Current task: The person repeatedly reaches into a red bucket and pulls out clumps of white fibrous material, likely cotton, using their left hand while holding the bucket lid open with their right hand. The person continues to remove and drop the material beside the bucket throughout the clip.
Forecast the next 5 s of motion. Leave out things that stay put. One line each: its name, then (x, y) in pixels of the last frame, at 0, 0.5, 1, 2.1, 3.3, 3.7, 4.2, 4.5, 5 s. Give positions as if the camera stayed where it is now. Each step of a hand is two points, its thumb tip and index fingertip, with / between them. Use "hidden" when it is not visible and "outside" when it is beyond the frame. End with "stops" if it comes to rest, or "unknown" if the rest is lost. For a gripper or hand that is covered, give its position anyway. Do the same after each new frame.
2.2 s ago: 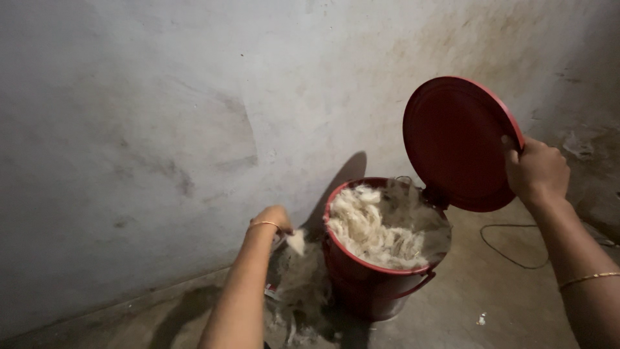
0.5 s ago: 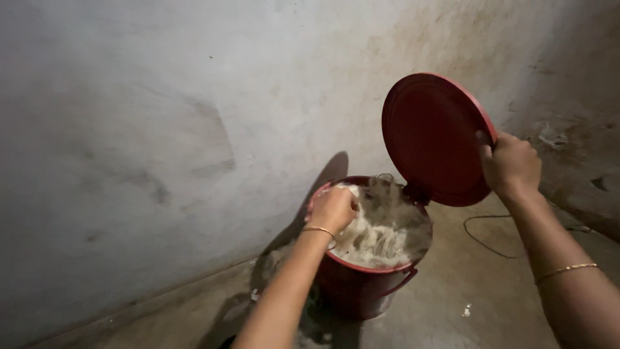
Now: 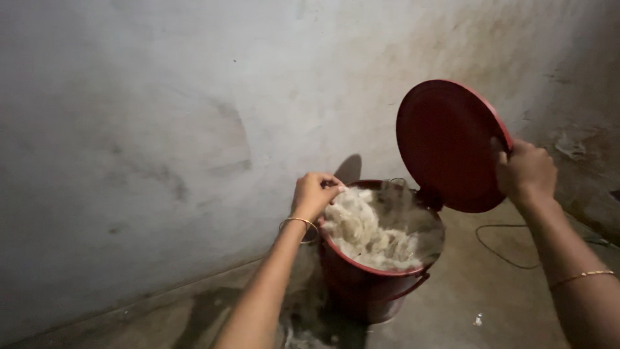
white cotton clump: (340, 198) (287, 215) (278, 236) hidden hidden hidden hidden hidden hidden
left hand: (341, 188)/(341, 187) (261, 206)/(260, 204) (262, 219)/(261, 217) (347, 206)/(348, 209) (286, 216)/(291, 211) (347, 216)/(346, 202) (339, 202)/(342, 201) (346, 189)/(346, 184) (351, 205)/(353, 200)

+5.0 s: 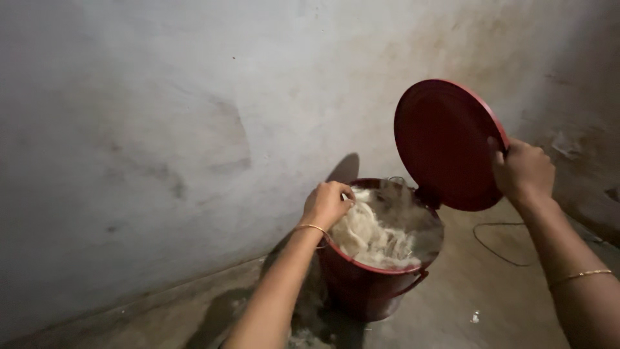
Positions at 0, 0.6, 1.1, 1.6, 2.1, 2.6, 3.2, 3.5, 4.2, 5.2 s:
white cotton clump: hidden hidden hidden (381, 193) (306, 193) (279, 223) hidden hidden hidden hidden
left hand: (351, 204)/(353, 199) (364, 209)/(369, 205) (388, 228)/(389, 225) (379, 190)/(377, 189) (291, 185)/(288, 187) (270, 210)/(267, 209) (348, 213)/(352, 208) (362, 239)/(363, 234) (376, 203)/(377, 202) (368, 238)/(369, 237)

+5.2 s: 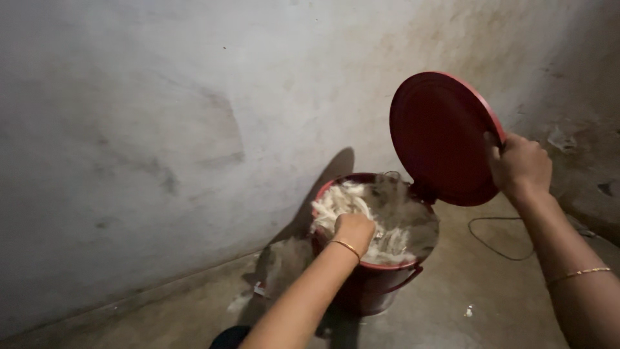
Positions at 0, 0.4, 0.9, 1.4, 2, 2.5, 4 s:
left hand: (362, 234)/(363, 233) (358, 220)/(361, 220) (354, 185)/(355, 181) (324, 161)/(322, 162) (332, 196)/(333, 191) (360, 226)/(363, 223) (224, 204)/(217, 205)

